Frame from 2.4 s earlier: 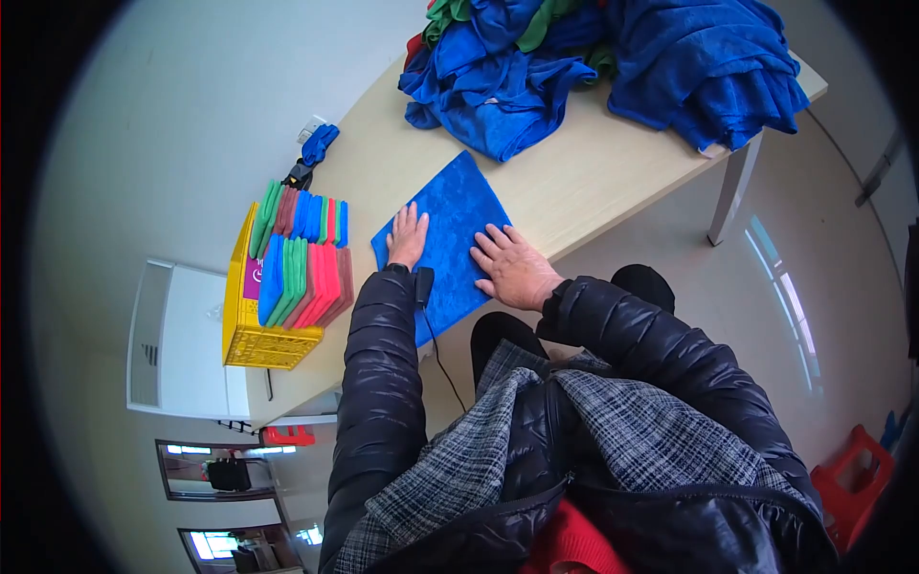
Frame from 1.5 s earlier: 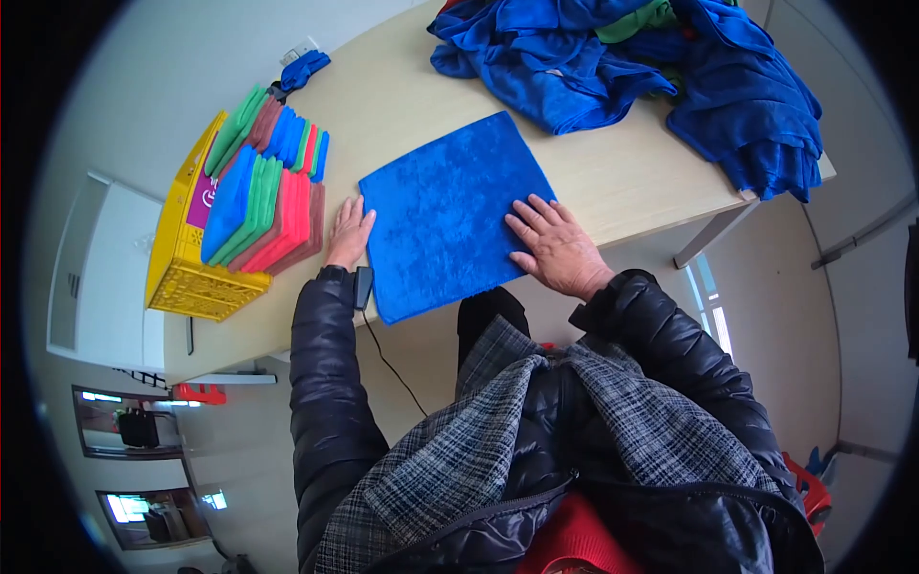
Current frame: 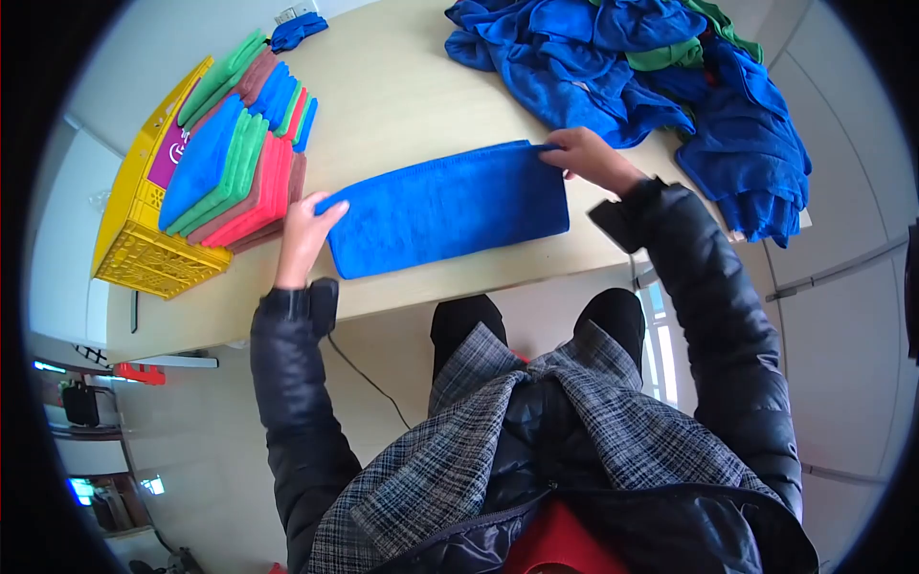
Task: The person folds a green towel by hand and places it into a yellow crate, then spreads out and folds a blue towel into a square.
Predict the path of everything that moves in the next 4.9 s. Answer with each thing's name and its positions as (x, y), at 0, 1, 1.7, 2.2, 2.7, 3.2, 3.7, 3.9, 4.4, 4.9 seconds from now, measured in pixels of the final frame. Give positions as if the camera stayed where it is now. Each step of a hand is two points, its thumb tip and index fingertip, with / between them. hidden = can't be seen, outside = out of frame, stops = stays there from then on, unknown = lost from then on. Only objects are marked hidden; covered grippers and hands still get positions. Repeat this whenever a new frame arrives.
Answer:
blue square towel: (445, 208) (449, 210) (443, 224) (448, 227) (456, 225) stops
left hand: (345, 206)/(340, 206) (359, 249)/(341, 227) (357, 271)/(337, 251) (354, 272)/(333, 254) (457, 268)/(453, 231) (405, 274)/(390, 243) (436, 235)/(423, 209) (417, 232)/(401, 204) (453, 226)/(456, 195) (474, 241)/(470, 208)
right hand: (539, 162)/(541, 159) (548, 203)/(554, 174) (558, 207)/(554, 177) (562, 212)/(555, 185) (450, 276)/(453, 230) (544, 231)/(557, 195) (479, 215)/(484, 180) (486, 210)/(494, 171) (462, 306)/(452, 269) (489, 231)/(492, 194)

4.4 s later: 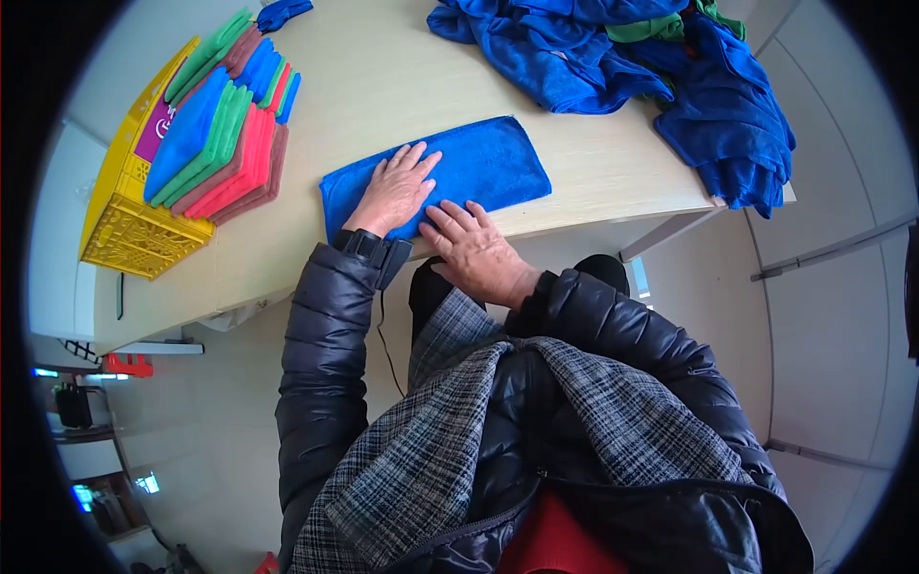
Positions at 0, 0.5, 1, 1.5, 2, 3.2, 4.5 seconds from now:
blue square towel: (438, 178) (438, 178) (438, 178) (438, 178) (415, 185) (422, 197) (505, 174)
left hand: (430, 183)/(433, 154) (450, 197)/(447, 166) (365, 202)/(348, 177) (389, 213)/(374, 184) (347, 199)/(329, 200) (341, 212)/(345, 202) (516, 143)/(506, 150)
right hand: (438, 259)/(427, 222) (465, 186)/(469, 151) (475, 175)/(478, 139) unknown

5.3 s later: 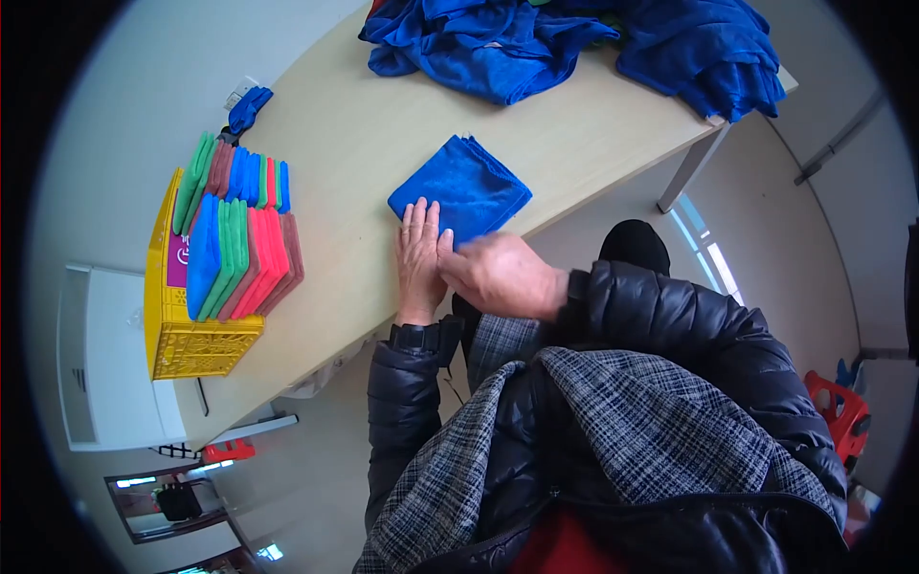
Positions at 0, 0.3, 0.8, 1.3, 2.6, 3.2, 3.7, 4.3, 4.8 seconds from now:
left hand: (446, 232)/(432, 203) (453, 236)/(433, 206) (437, 244)/(422, 216) (457, 257)/(441, 242) (448, 264)/(440, 245) (455, 234)/(435, 206) (464, 249)/(431, 217) (462, 255)/(433, 225) (452, 197)/(429, 173)
right hand: (465, 293)/(448, 262) (425, 229)/(420, 195) (462, 188)/(459, 157) (447, 207)/(442, 170) (448, 208)/(447, 170) (448, 205)/(446, 167) (456, 196)/(453, 160) (441, 193)/(436, 160) (450, 188)/(447, 154)

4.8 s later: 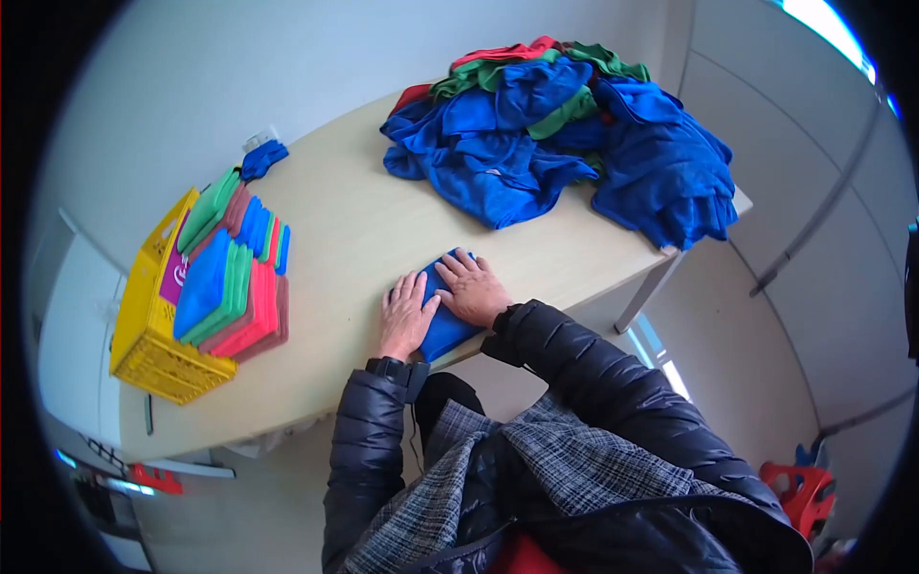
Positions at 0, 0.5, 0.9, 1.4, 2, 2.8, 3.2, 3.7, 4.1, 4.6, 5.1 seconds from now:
blue square towel: (447, 306) (436, 311) (436, 317) (426, 322) (443, 312) (441, 311) (441, 310) (444, 309) (444, 310) (448, 308) (453, 311)
left hand: (439, 300)/(423, 276) (419, 305)/(399, 285) (413, 322)/(389, 305) (416, 344)/(390, 336) (446, 310)/(429, 289) (410, 277)/(403, 274) (414, 275)/(407, 272) (445, 313)/(438, 292) (437, 308)/(417, 284) (455, 298)/(439, 272) (450, 300)/(432, 275)
right hand: (440, 293)/(442, 263) (439, 295)/(434, 267) (440, 296)/(431, 269) (445, 311)/(441, 301) (439, 318)/(438, 284) (438, 317)/(446, 278) unknown

